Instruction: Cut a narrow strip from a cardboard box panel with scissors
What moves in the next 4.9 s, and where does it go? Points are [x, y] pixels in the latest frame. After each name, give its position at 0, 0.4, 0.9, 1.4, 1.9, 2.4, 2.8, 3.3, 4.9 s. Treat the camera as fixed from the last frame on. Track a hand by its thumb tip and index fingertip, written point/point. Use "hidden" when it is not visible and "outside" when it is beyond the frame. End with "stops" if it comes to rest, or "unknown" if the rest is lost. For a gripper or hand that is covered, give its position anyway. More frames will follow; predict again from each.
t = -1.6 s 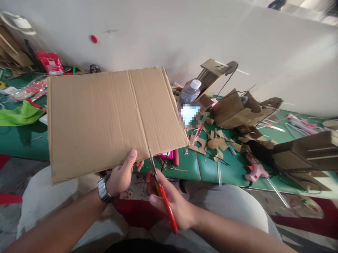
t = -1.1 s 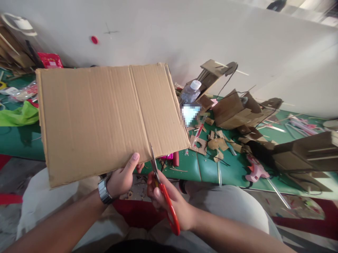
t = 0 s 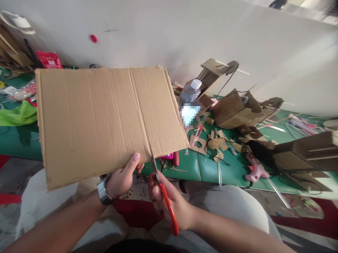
large brown cardboard panel: hidden [109, 122] [109, 122] [109, 122] [108, 122] [106, 116] [96, 114] [82, 116] [109, 116]
red-handled scissors: [160, 183] [159, 183] [159, 183] [159, 182] [159, 182] [156, 180] [155, 178] [161, 176] [191, 159]
right hand: [153, 185]/[149, 188] [153, 187]/[147, 187] [152, 188]/[148, 187] [152, 186]/[149, 189] [153, 186]/[149, 188] [151, 190]/[147, 180] [150, 189]/[146, 175] [161, 185]/[146, 174] [178, 154]/[175, 150]

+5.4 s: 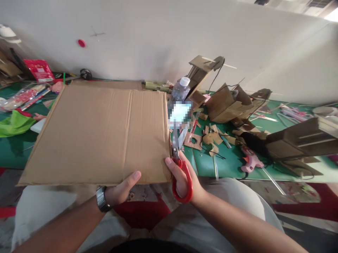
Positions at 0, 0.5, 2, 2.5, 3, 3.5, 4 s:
large brown cardboard panel: [105, 135] [101, 131] [68, 128] [69, 129] [68, 130] [68, 133] [73, 137]
red-handled scissors: [177, 159] [170, 163] [158, 177] [158, 177] [157, 177] [156, 177] [158, 175]
left hand: [139, 170]/[142, 165] [136, 164]/[141, 173] [132, 151]/[134, 167] [132, 152]/[133, 167] [129, 152]/[134, 168] [128, 151]/[134, 165] [136, 156]/[137, 172]
right hand: [166, 156]/[160, 146] [160, 163]/[156, 160] [152, 179]/[151, 180] [153, 177]/[150, 182] [151, 179]/[149, 182] [149, 179]/[147, 180] [151, 177]/[149, 181]

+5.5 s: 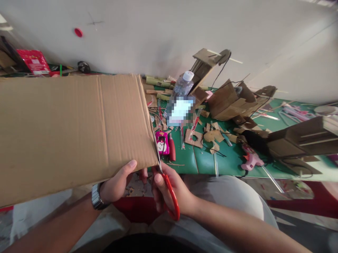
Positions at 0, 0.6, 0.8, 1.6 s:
left hand: [138, 160]/[141, 178] [140, 165]/[144, 186] [139, 165]/[144, 183] [142, 169]/[145, 192]
right hand: [155, 173]/[147, 176] [159, 174]/[152, 171] stops

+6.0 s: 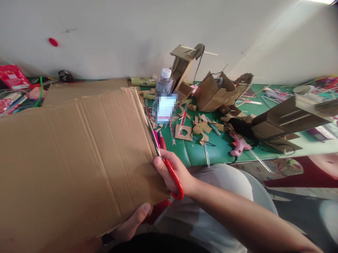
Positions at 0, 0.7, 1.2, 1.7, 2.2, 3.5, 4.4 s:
large brown cardboard panel: hidden hidden [74, 161] [75, 162] [75, 160] [61, 150] [59, 150]
red-handled scissors: [162, 160] [169, 156] [172, 147] [211, 115] [228, 112] [162, 162] [156, 171]
right hand: [153, 158]/[157, 168] [156, 158]/[160, 163] [164, 144]/[162, 155] [195, 113]/[198, 109] [213, 109]/[211, 104] [143, 168]/[141, 144] [138, 179]/[137, 145]

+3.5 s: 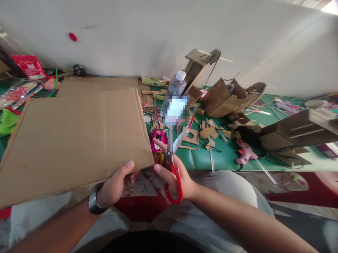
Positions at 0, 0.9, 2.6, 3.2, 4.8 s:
large brown cardboard panel: [79, 141] [77, 140] [80, 143] [88, 143] [137, 132]
red-handled scissors: [172, 162] [165, 169] [167, 157] [174, 154] [220, 131]
left hand: [136, 161]/[134, 174] [134, 158]/[131, 172] [149, 181]/[159, 174] [153, 187]/[165, 173] unknown
right hand: [154, 166]/[151, 142] [149, 175]/[147, 143] [154, 156]/[153, 157] [161, 152]/[156, 150] [202, 126]/[201, 122]

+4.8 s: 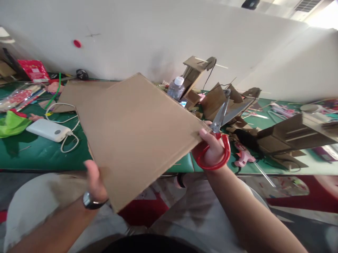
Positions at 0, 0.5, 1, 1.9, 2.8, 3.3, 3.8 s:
large brown cardboard panel: [137, 134] [101, 118] [96, 117] [86, 110] [90, 118] [83, 113] [86, 111]
red-handled scissors: [217, 134] [189, 150] [163, 164] [152, 175] [151, 178] [150, 178] [154, 175]
right hand: [199, 128]/[198, 125] [170, 150]/[168, 141] [147, 169]/[148, 163] [140, 189]/[141, 179] [139, 187]/[144, 184] [139, 185]/[144, 185] [144, 181]/[143, 180]

